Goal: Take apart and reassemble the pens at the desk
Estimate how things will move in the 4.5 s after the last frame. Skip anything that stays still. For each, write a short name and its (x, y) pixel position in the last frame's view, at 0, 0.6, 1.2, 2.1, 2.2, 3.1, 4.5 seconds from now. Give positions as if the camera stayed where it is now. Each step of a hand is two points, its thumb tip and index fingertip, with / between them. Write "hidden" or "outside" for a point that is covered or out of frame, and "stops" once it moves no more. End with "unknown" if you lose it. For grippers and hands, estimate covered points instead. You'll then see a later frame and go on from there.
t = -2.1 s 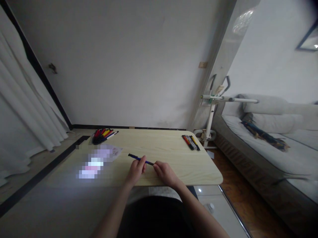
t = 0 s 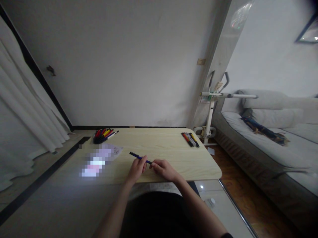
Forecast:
left hand: (146, 157)/(144, 169) (147, 157)/(145, 169) (147, 156)/(144, 168) (147, 155)/(143, 166) (147, 155)/(143, 165) (149, 152)/(146, 166) (135, 142)/(135, 152)

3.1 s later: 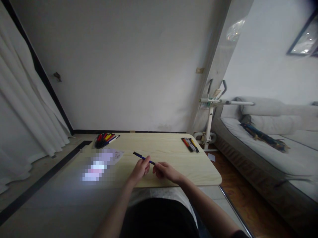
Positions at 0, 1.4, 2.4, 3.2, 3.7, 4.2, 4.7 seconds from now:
left hand: (150, 157)/(147, 170) (137, 146)/(137, 157) (140, 145)/(140, 154) (143, 150)/(146, 154) (145, 156)/(145, 169) (148, 158)/(147, 170) (148, 158)/(146, 171)
right hand: (157, 163)/(154, 174) (151, 169)/(150, 177) (150, 167)/(153, 177) (153, 162)/(157, 172) (156, 160)/(158, 171) (157, 163)/(158, 172) (156, 165)/(157, 172)

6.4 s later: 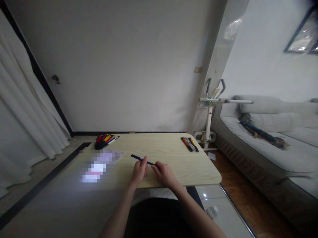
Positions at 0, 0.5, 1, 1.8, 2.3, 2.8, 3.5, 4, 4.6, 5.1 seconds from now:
blue pen: (146, 162) (146, 161) (145, 161) (146, 162) (146, 162) (144, 162) (147, 180) stops
printed paper slip: (109, 158) (109, 158) (109, 158) (109, 158) (109, 158) (109, 158) (106, 160) (108, 158) (115, 147) (122, 142)
red pen: hidden hidden hidden hidden hidden hidden hidden (103, 163) (113, 150) (116, 145)
left hand: (147, 158)/(145, 171) (147, 158)/(145, 171) (147, 158)/(145, 171) (148, 158)/(146, 171) (148, 158)/(145, 172) (145, 157)/(146, 170) (148, 176)/(151, 186) (149, 176)/(153, 183) (148, 175)/(151, 185) (148, 175)/(150, 185)
right hand: (154, 167)/(155, 171) (154, 167)/(154, 170) (156, 164)/(154, 171) (156, 164)/(156, 171) (156, 165)/(155, 171) (152, 155)/(151, 151) (109, 170)/(109, 159) (110, 167)/(113, 163) (120, 153)/(122, 150) (123, 145)/(124, 144)

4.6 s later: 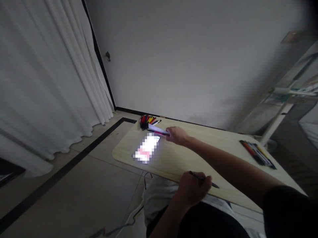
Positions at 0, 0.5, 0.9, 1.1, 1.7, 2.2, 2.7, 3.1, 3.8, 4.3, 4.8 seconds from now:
blue pen: (204, 180) (204, 181) (204, 180) (204, 180) (204, 180) (205, 181) (205, 181) (205, 181) (205, 182) (204, 180) (195, 161)
printed paper slip: (158, 130) (165, 126) (171, 134) (172, 135) (169, 127) (160, 139) (149, 137) (150, 135) (149, 137) (150, 137) (154, 137)
red pen: (160, 132) (163, 128) (170, 132) (171, 134) (169, 128) (158, 138) (155, 139) (152, 140) (156, 144) hidden hidden
left hand: (209, 178)/(207, 187) (209, 177)/(207, 188) (209, 178)/(206, 188) (209, 178)/(206, 188) (209, 178)/(207, 187) (211, 179)/(208, 187) (211, 179)/(208, 187) (210, 179)/(208, 187) (211, 179)/(208, 188) (209, 177)/(207, 188) (198, 157)/(201, 173)
right hand: (167, 137)/(168, 135) (171, 130)/(171, 130) (177, 132)/(177, 133) (178, 134)/(178, 135) (177, 131)/(178, 132) (160, 141)/(158, 139) (158, 145)/(157, 142) (157, 142)/(157, 142) (159, 147)/(157, 144) (158, 144)/(156, 138) (222, 156)/(214, 164)

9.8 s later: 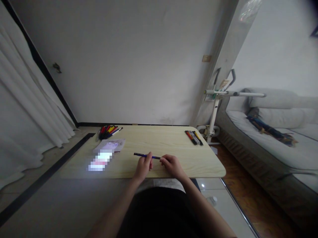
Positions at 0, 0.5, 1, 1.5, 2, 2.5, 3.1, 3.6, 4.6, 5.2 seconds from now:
blue pen: (150, 157) (150, 157) (149, 157) (149, 157) (149, 157) (149, 157) (149, 157) (149, 157) (150, 157) (136, 168)
left hand: (152, 154)/(152, 165) (152, 154)/(152, 165) (151, 154)/(151, 165) (151, 154)/(151, 165) (151, 154)/(151, 165) (151, 154)/(150, 165) (152, 155)/(151, 165) (152, 154)/(151, 166) (152, 154)/(151, 165) (135, 163)/(138, 176)
right hand: (162, 158)/(161, 164) (162, 159)/(161, 164) (161, 160)/(161, 163) (161, 161)/(161, 160) (160, 161)/(160, 159) (162, 156)/(160, 164) (161, 157)/(161, 165) (161, 158)/(160, 163) (160, 160)/(160, 162) (121, 150)/(118, 143)

